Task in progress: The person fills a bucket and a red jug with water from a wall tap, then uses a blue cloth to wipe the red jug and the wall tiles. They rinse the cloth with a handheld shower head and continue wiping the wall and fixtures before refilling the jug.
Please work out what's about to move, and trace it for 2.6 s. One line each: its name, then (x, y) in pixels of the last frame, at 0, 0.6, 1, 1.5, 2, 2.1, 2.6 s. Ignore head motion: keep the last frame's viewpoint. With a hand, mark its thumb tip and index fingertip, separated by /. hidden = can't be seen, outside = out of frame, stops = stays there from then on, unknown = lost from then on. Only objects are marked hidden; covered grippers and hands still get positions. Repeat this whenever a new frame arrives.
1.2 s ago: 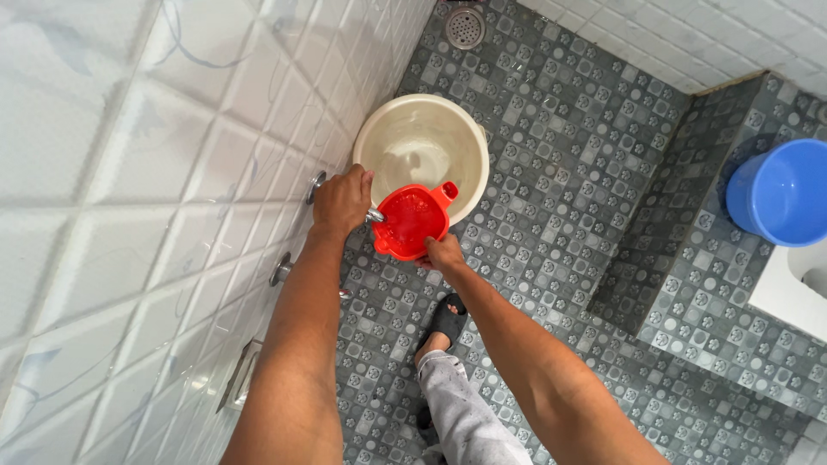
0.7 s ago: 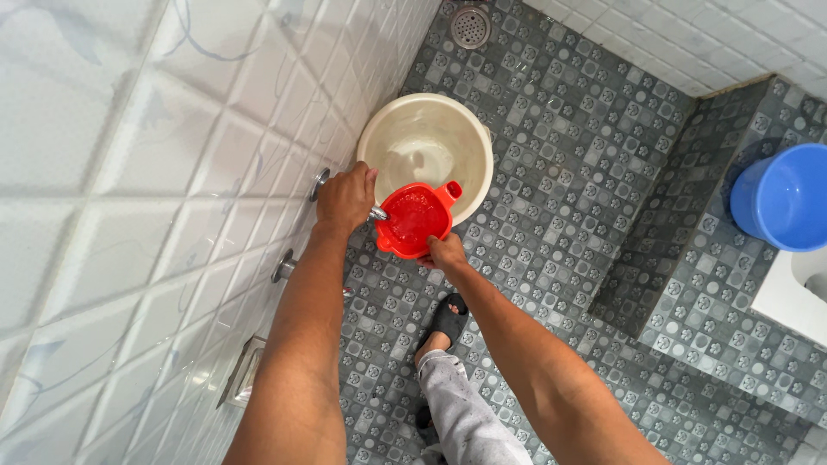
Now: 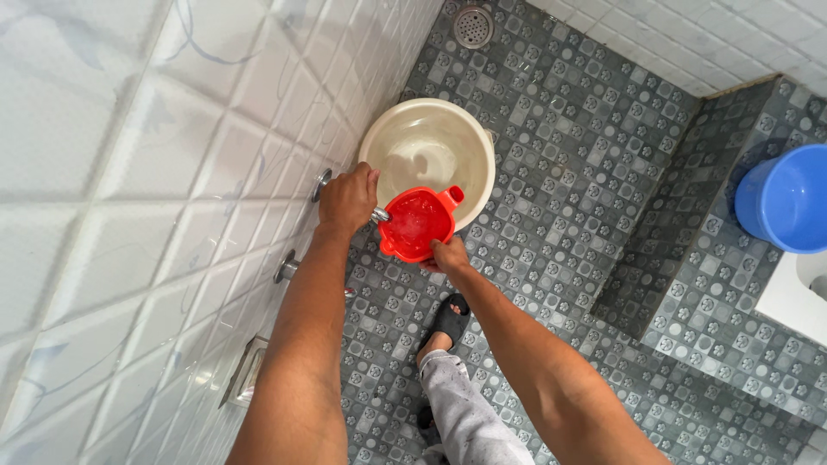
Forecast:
red plastic jug: (417, 225) (419, 223) (419, 223) (411, 225) (491, 296) (512, 335) outside
left hand: (376, 171)/(366, 180) (375, 173)/(366, 180) (374, 174)/(365, 181) (378, 180)/(363, 180) (426, 286)/(399, 254) (471, 338)/(438, 306) outside
right hand: (433, 241)/(424, 248) (436, 239)/(426, 247) (435, 239)/(426, 246) (430, 242)/(421, 250) (499, 322)/(488, 320) (518, 363)/(505, 358) outside

